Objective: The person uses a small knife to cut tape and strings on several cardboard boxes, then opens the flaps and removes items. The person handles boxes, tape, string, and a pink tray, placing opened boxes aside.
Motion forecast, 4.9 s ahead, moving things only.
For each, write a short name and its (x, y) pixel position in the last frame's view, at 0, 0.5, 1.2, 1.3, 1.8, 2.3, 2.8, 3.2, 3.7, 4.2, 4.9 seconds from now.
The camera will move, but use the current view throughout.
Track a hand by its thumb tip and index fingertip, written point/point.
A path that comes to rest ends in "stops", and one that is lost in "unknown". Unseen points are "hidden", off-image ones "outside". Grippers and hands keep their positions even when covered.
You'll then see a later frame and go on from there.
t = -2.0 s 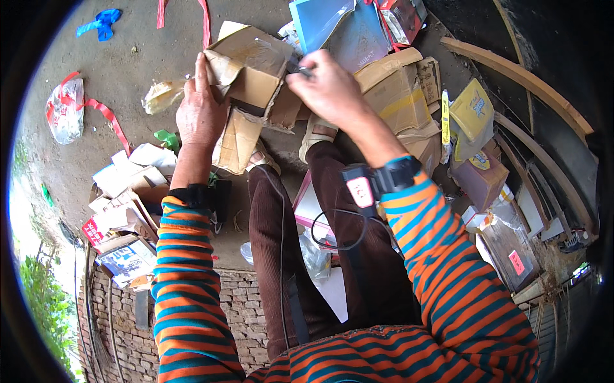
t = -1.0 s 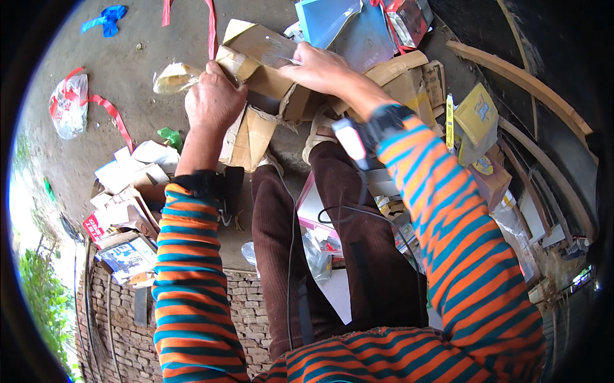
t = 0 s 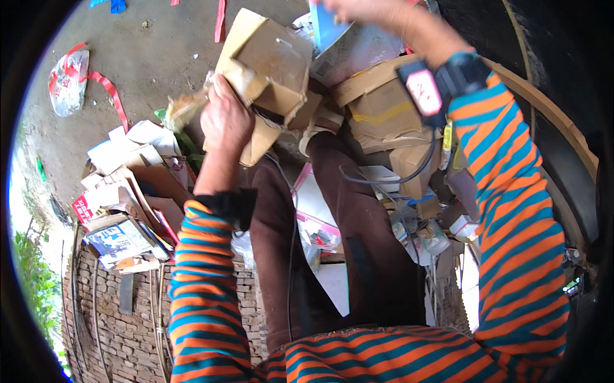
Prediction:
brown cardboard box with white label: (264, 81) (268, 86) (254, 83) (250, 81) (246, 91) (250, 93) (250, 98) (257, 94) (261, 87) (204, 95) (226, 75)
small knife: (298, 45) (326, 15) (296, 33) (293, 34) (276, 73) hidden hidden hidden (308, 132) (274, 82) (265, 70)
left hand: (239, 97)/(218, 73) (241, 90)/(238, 82) (213, 144)/(205, 133) (253, 137)/(264, 113) (263, 124)/(248, 116) (235, 134)/(221, 124) (231, 131)/(234, 125) (232, 127)/(231, 120) (232, 95)/(230, 90) (215, 138)/(225, 140) (212, 43)/(241, 12)
right hand: (313, 12)/(309, 11) (313, 28)/(321, 34) (278, 67)/(282, 27) (276, 70)/(279, 28) (284, 75)/(290, 58) (309, 61)/(306, 56) (300, 70)/(309, 53) (291, 130)/(290, 125) (314, 135)/(311, 129) (269, 99)/(275, 92) (269, 77)/(269, 88)

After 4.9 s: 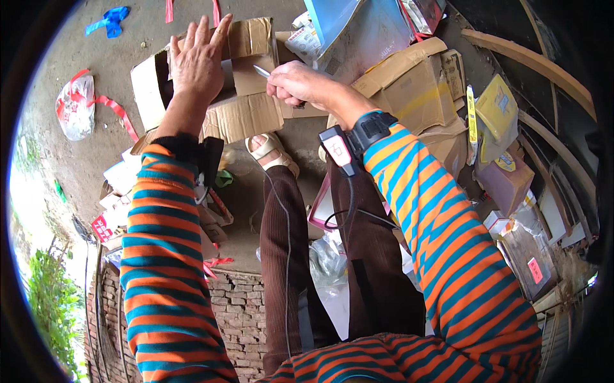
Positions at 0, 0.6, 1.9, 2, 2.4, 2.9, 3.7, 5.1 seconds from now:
brown cardboard box with white label: (225, 84) (231, 93) (257, 102) (237, 108) (261, 98) (251, 62) (248, 73) (244, 77)
small knife: (266, 74) (283, 63) (282, 65) (281, 63) (289, 45) hidden hidden hidden
left hand: (206, 53)/(231, 16) (217, 60)/(234, 27) (236, 93)/(216, 80) (262, 109)/(233, 96) (317, 153)/(312, 126) (205, 98)/(187, 97) (230, 107)/(232, 97) (259, 144)/(264, 114)
right hand: (272, 81)/(274, 93) (284, 64)/(291, 78) (272, 70)/(276, 63) (272, 68)/(278, 63) (281, 53)/(287, 47) (304, 79)/(309, 84) (282, 145)/(278, 141) (383, 83)/(371, 84)

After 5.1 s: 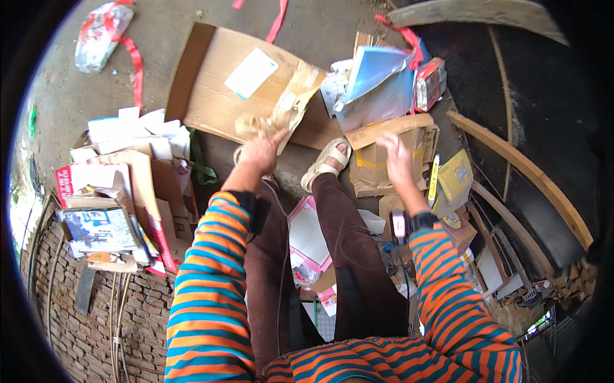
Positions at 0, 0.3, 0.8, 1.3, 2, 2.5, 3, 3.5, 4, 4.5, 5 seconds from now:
brown cardboard box with white label: (248, 88) (259, 73) stops
left hand: (272, 154)/(284, 131) (215, 238)/(213, 211) (179, 301)/(174, 287) (103, 246)/(100, 226) (76, 296)/(72, 269) (59, 285)/(56, 259) (58, 251)/(59, 225) (42, 197)/(48, 180) (33, 186)/(41, 167) unknown
right hand: (391, 140)/(380, 138) (455, 226)/(452, 216) (467, 234)/(460, 222) (495, 206)/(482, 196) (452, 187)/(440, 184) (530, 99)/(519, 93) (478, 161)/(469, 164) (473, 144)/(462, 144) (450, 179)/(439, 180) (430, 210)/(413, 208) (303, 284)/(296, 275)

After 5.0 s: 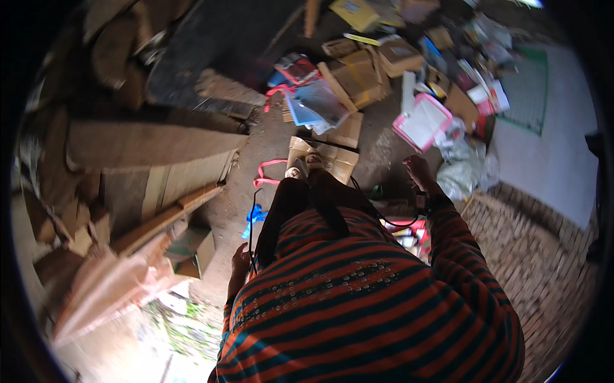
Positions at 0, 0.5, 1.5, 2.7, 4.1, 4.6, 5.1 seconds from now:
left hand: (248, 251)/(245, 240) (222, 189)/(221, 179) (260, 138)/(265, 131) (391, 222)/(417, 196) unknown
right hand: (407, 162)/(403, 164) (399, 246)/(397, 244) (396, 264)/(391, 259) (372, 212)/(376, 202) unknown

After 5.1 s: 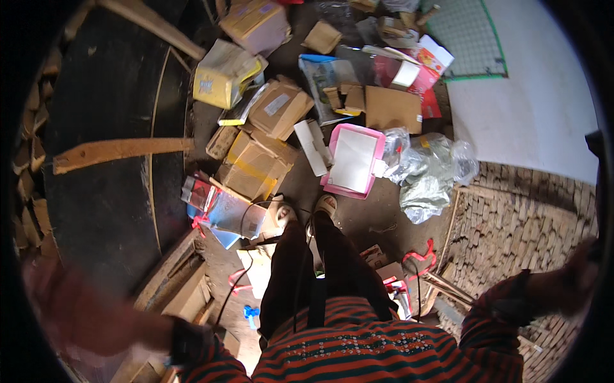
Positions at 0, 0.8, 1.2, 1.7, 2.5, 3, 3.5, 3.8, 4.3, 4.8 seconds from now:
small knife: hidden hidden (347, 191) (289, 201) (304, 197) (337, 154) (262, 225) (217, 271) (216, 260) (199, 256)
flattened cardboard box with yellow tape: (254, 168) (255, 168) (268, 201) (298, 248) (273, 272) stops

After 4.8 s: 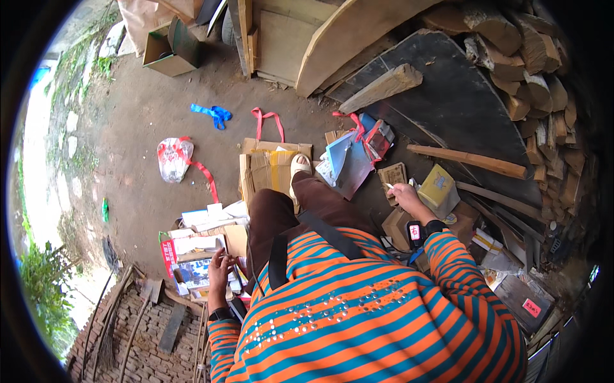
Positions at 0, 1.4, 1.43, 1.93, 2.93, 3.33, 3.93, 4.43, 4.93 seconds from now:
brown cardboard box with white label: (273, 146) (273, 146) (273, 146) (280, 204) (312, 226) (273, 286) (242, 300) (239, 272) (241, 281)
small knife: (390, 187) (405, 246) (407, 245) (406, 241) hidden hidden (219, 261) (199, 255) (198, 280)
flattened cardboard box with yellow tape: (273, 172) (273, 172) (278, 178) (280, 171) (274, 187) (216, 279) (200, 293) (203, 283) (198, 276)
left hand: (227, 257)/(224, 248) (270, 205)/(265, 210) (270, 202)/(263, 207) (264, 199)/(261, 207) (295, 235)/(291, 225) (270, 296)/(262, 288) (241, 306)/(237, 301) (239, 279)/(236, 275) (237, 282)/(236, 276)
right hand: (393, 190)/(390, 194) (405, 247)/(404, 249) (407, 248)/(405, 249) (407, 244)/(405, 245) (301, 213)/(285, 211) (246, 281)/(235, 286) (208, 264)/(210, 257) (193, 264)/(197, 258) (185, 280)/(185, 278)

